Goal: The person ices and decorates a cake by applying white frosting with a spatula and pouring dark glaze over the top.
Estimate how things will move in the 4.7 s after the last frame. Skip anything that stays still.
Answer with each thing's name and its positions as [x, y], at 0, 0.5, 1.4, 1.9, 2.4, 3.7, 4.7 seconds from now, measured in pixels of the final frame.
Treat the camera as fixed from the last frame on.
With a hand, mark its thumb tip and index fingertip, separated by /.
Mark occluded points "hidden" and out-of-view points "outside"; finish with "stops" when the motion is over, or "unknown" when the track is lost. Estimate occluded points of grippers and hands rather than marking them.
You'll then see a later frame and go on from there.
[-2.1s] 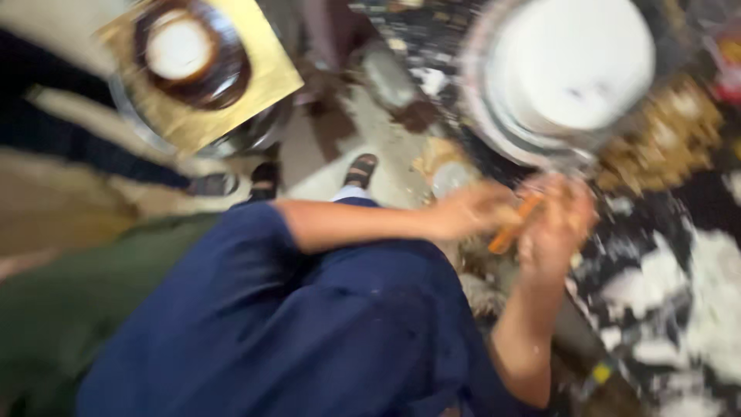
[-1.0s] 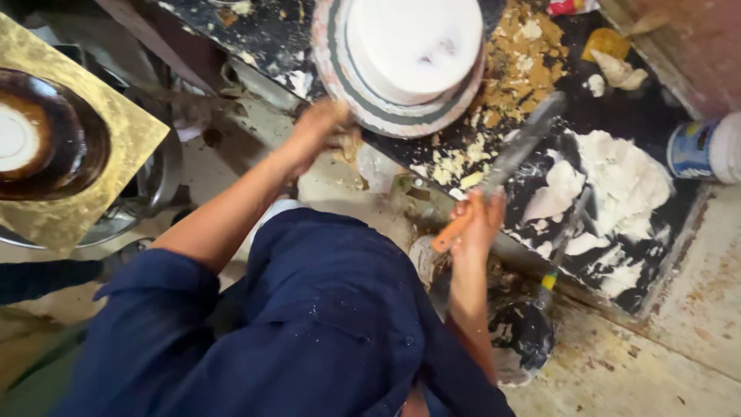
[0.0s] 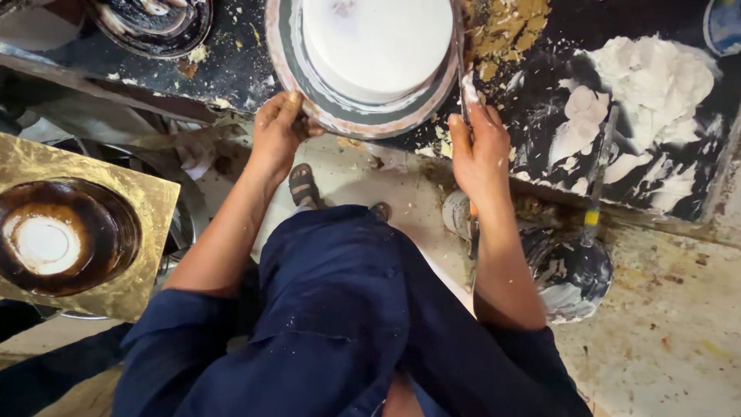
long knife with orange handle: [465, 81] [442, 55] [460, 94] [514, 162] [503, 147] [483, 108] [439, 110]
round turntable with frosted cake: [366, 49] [354, 45] [361, 73] [361, 73] [361, 73] [344, 80] [364, 84]
left hand: [294, 93]/[309, 101] [282, 85]/[299, 92] [403, 183]/[404, 163] [438, 210]/[429, 217] [441, 203]/[430, 212] [267, 92]/[276, 86] [286, 99]/[300, 106]
right hand: [455, 117]/[462, 101] [437, 102]/[444, 78] [440, 143]/[433, 143] [673, 181]/[695, 174] [530, 198]/[548, 182] [467, 151]/[481, 127] [462, 155]/[451, 123]

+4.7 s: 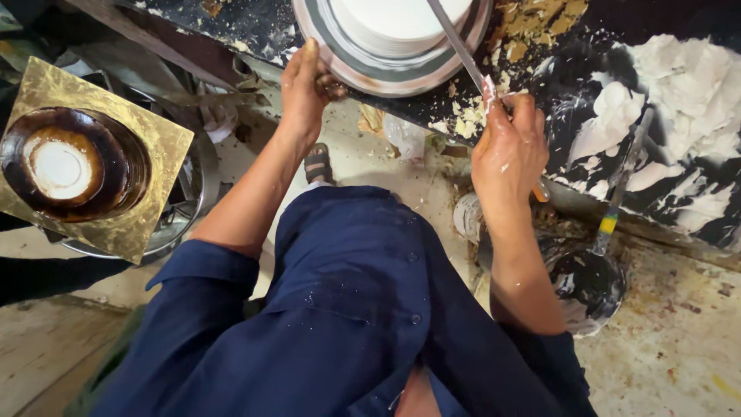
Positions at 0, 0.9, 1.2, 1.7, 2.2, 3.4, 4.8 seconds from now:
long knife with orange handle: [472, 70] [472, 72] [455, 76] [544, 68] [565, 155] [533, 117] [424, 140]
round turntable with frosted cake: [394, 25] [403, 33] [402, 33] outside outside outside outside
left hand: [310, 46]/[325, 57] [372, 96]/[388, 107] [333, 70]/[353, 82] [479, 198]/[490, 179] [455, 184]/[442, 192] [397, 95]/[402, 94] [400, 155]/[404, 141]
right hand: [491, 125]/[484, 85] [489, 126]/[483, 84] [472, 129]/[466, 110] [513, 131]/[519, 102] [716, 126]/[701, 127] [495, 136]/[499, 117] [429, 191]/[450, 153]

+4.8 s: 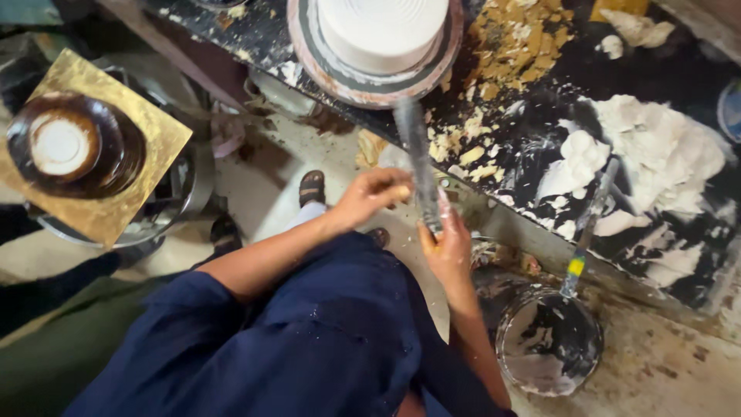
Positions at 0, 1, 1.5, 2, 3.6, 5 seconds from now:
long knife with orange handle: [421, 174] [454, 148] [501, 128] [504, 171] [484, 182] [496, 183]
right hand: [423, 222]/[444, 188] [421, 191]/[444, 162] [463, 172]/[493, 138] [464, 211]/[492, 185] [460, 183]/[463, 182] [469, 186]/[473, 184]

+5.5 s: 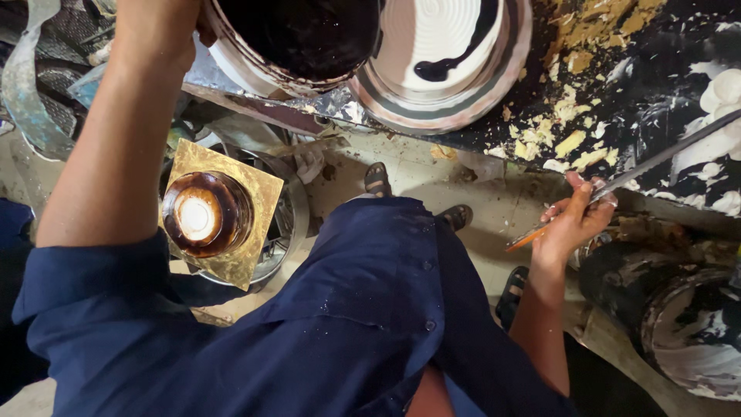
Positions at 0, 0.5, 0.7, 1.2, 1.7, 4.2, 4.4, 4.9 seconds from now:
long knife with orange handle: [625, 177] [626, 178] [628, 179] [629, 177] [639, 171] [517, 153] [554, 133] [485, 98]
round turntable with frosted cake: [442, 49] [442, 49] [442, 49] [442, 49] [442, 49] [442, 49] [442, 49] [371, 7]
bucket of dark glaze: [293, 39] [296, 42] [300, 40] [308, 40] [305, 45] hidden [125, 42] [125, 42]
left hand: outside outside outside outside [217, 3]/outside [143, 62]/[131, 58] [237, 52]/[240, 39] [297, 75]/[317, 76]
right hand: [589, 187]/[594, 181] [589, 187]/[596, 181] [591, 187]/[597, 182] [589, 187]/[595, 180] [594, 185]/[602, 178] [501, 154]/[528, 129] [520, 177]/[544, 153] [486, 159]/[514, 123]

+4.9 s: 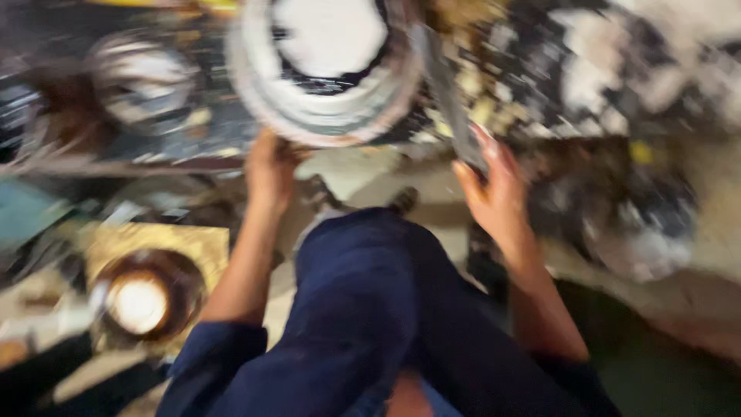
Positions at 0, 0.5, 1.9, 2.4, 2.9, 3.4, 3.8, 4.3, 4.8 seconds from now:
long knife with orange handle: [452, 110] [589, 57] stops
metal spatula with yellow-banded handle: [639, 116] [639, 116] [687, 167] [484, 128] [317, 170] [339, 163] [512, 122] [487, 125] [482, 128]
round turntable with frosted cake: [326, 52] [367, 61] [376, 61] [376, 61] [376, 61] [376, 61] [399, 58] [402, 62] [401, 66]
left hand: [266, 125]/[283, 121] [264, 143]/[270, 131] [304, 190]/[306, 187] [458, 201]/[455, 173] [278, 128]/[285, 140] [168, 105]/[194, 91] [335, 115]/[351, 113] [331, 119]/[343, 118] [339, 123]/[349, 124]
right hand: [465, 161]/[481, 125] [613, 144]/[629, 119] [641, 195]/[612, 212] [490, 189]/[502, 157] [396, 195]/[377, 165] [412, 202]/[396, 171] [535, 174]/[535, 147] [518, 178]/[511, 147] [513, 183]/[507, 152]

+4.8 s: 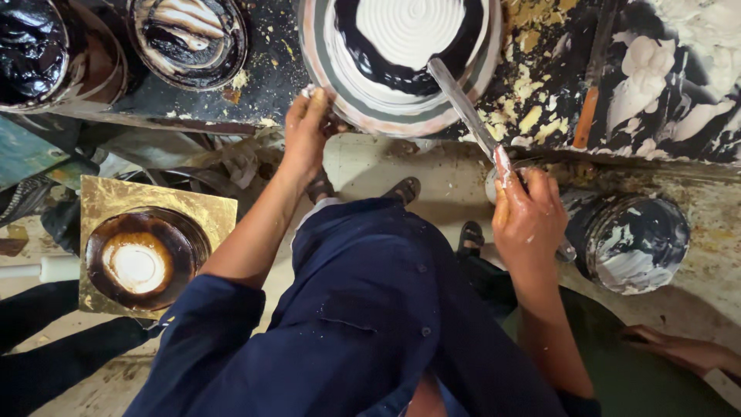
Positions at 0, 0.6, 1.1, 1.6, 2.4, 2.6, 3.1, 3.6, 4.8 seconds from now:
metal spatula with yellow-banded handle: [477, 125] [475, 124] [474, 123] [471, 124] [465, 124] [465, 124] [466, 122] [463, 124] [461, 125]
round turntable with frosted cake: [401, 44] [401, 45] [403, 48] [402, 50] [402, 49] [402, 51] [403, 52] [404, 51] [406, 59]
left hand: [325, 96]/[337, 98] [322, 95]/[338, 101] [326, 97]/[341, 100] [334, 109]/[347, 110] [342, 118]/[358, 123] [366, 140]/[379, 140] [373, 141]/[386, 141] [372, 137]/[384, 141] [352, 120]/[366, 125]
right hand: [497, 184]/[497, 152] [496, 183]/[495, 150] [496, 183]/[494, 151] [493, 185]/[492, 152] [490, 188]/[487, 154] [489, 188]/[486, 153] [488, 184]/[487, 152] [483, 182]/[484, 153] [476, 187]/[479, 154]

